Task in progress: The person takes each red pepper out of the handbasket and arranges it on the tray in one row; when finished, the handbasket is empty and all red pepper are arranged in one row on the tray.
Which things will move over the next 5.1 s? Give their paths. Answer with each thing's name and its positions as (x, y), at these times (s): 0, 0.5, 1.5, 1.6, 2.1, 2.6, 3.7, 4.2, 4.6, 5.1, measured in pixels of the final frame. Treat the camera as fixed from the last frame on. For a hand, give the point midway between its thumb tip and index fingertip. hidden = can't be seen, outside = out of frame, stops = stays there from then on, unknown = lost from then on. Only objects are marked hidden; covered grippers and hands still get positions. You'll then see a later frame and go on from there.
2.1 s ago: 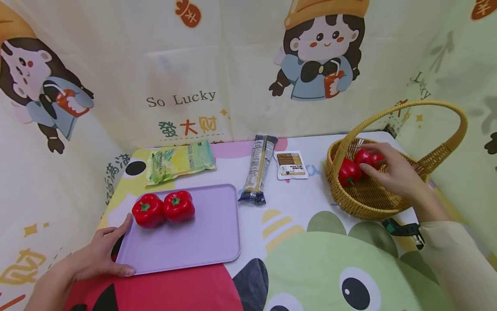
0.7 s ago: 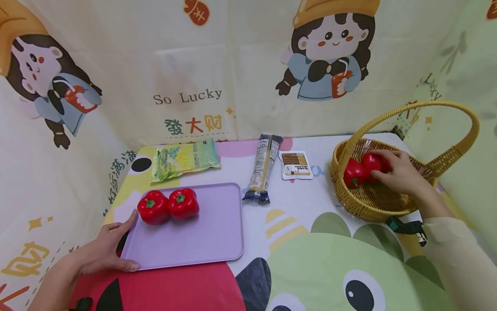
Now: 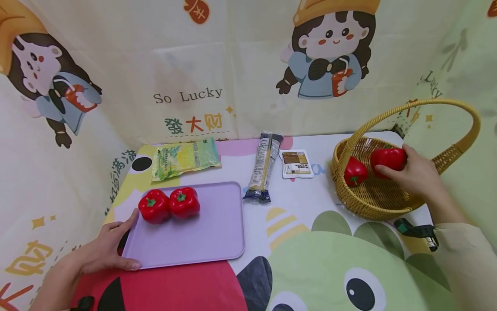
red bell pepper: (388, 161) (400, 150) (367, 147) (362, 144) (329, 143) (303, 137) (252, 168) (239, 171) (229, 176) (222, 183)
right hand: (393, 155) (405, 144) (373, 149) (369, 148) (335, 145) (307, 140) (253, 171) (241, 173) (231, 178) (223, 186)

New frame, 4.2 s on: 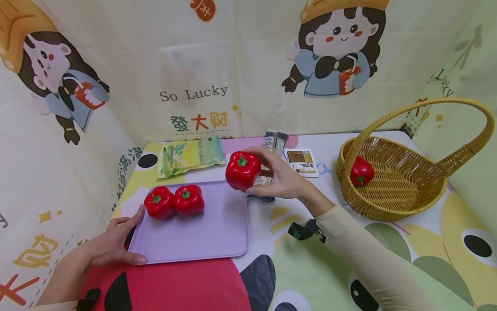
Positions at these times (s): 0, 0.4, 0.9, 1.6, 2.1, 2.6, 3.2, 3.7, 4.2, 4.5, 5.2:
red bell pepper: (243, 170) (233, 175) (227, 182) (218, 194) (215, 196) stops
right hand: (245, 172) (235, 177) (227, 184) (219, 195) (216, 198) (213, 199) (212, 198) (215, 197) (238, 191) (253, 191) (288, 194)

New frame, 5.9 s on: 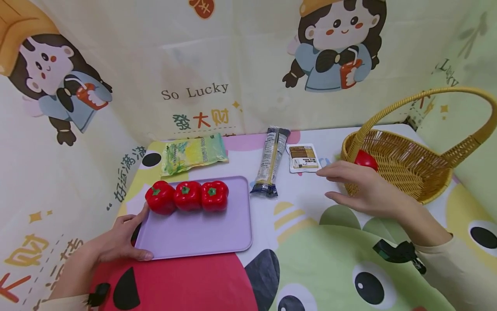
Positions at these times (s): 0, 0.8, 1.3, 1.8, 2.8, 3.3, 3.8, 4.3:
red bell pepper: (365, 162) (365, 162) (365, 162) (365, 162) (370, 165) (369, 163) (377, 159) (383, 159)
right hand: (324, 188) (361, 182) (376, 170) (373, 159) (376, 168) (376, 166) (388, 159) (393, 155)

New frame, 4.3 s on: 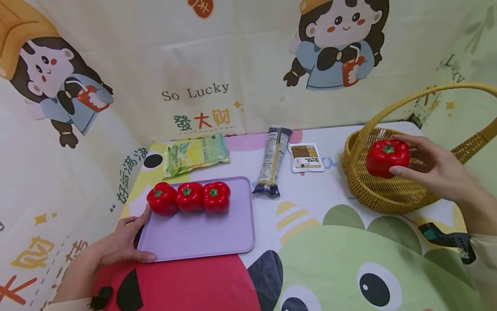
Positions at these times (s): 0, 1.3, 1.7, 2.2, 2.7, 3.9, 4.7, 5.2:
red bell pepper: (388, 158) (335, 162) (312, 167) (288, 175) (269, 182) (244, 185) (241, 191) (240, 192)
right hand: (397, 154) (344, 161) (319, 167) (293, 177) (273, 182) (247, 185) (244, 190) (243, 192)

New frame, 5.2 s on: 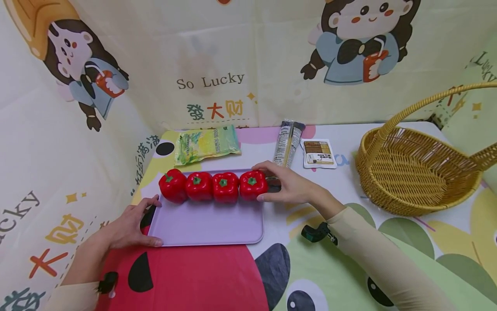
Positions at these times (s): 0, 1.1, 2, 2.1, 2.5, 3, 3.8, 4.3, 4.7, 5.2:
red bell pepper: (173, 186) (173, 186) (173, 186) (173, 186) (173, 186) (169, 182) (170, 188) (163, 196) (153, 198) (162, 190)
right hand: (254, 185) (254, 185) (206, 173) (196, 173) (173, 172) (160, 172) (158, 182) (155, 200) (147, 196) (158, 192)

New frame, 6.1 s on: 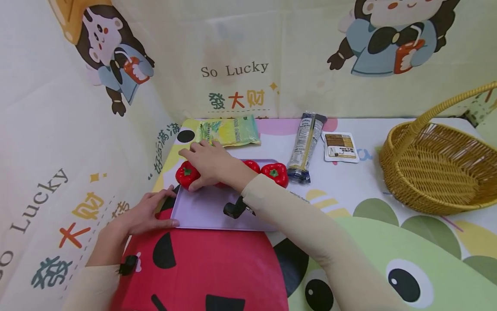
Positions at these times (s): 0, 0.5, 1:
right hand: (181, 173) (220, 158) (266, 172)

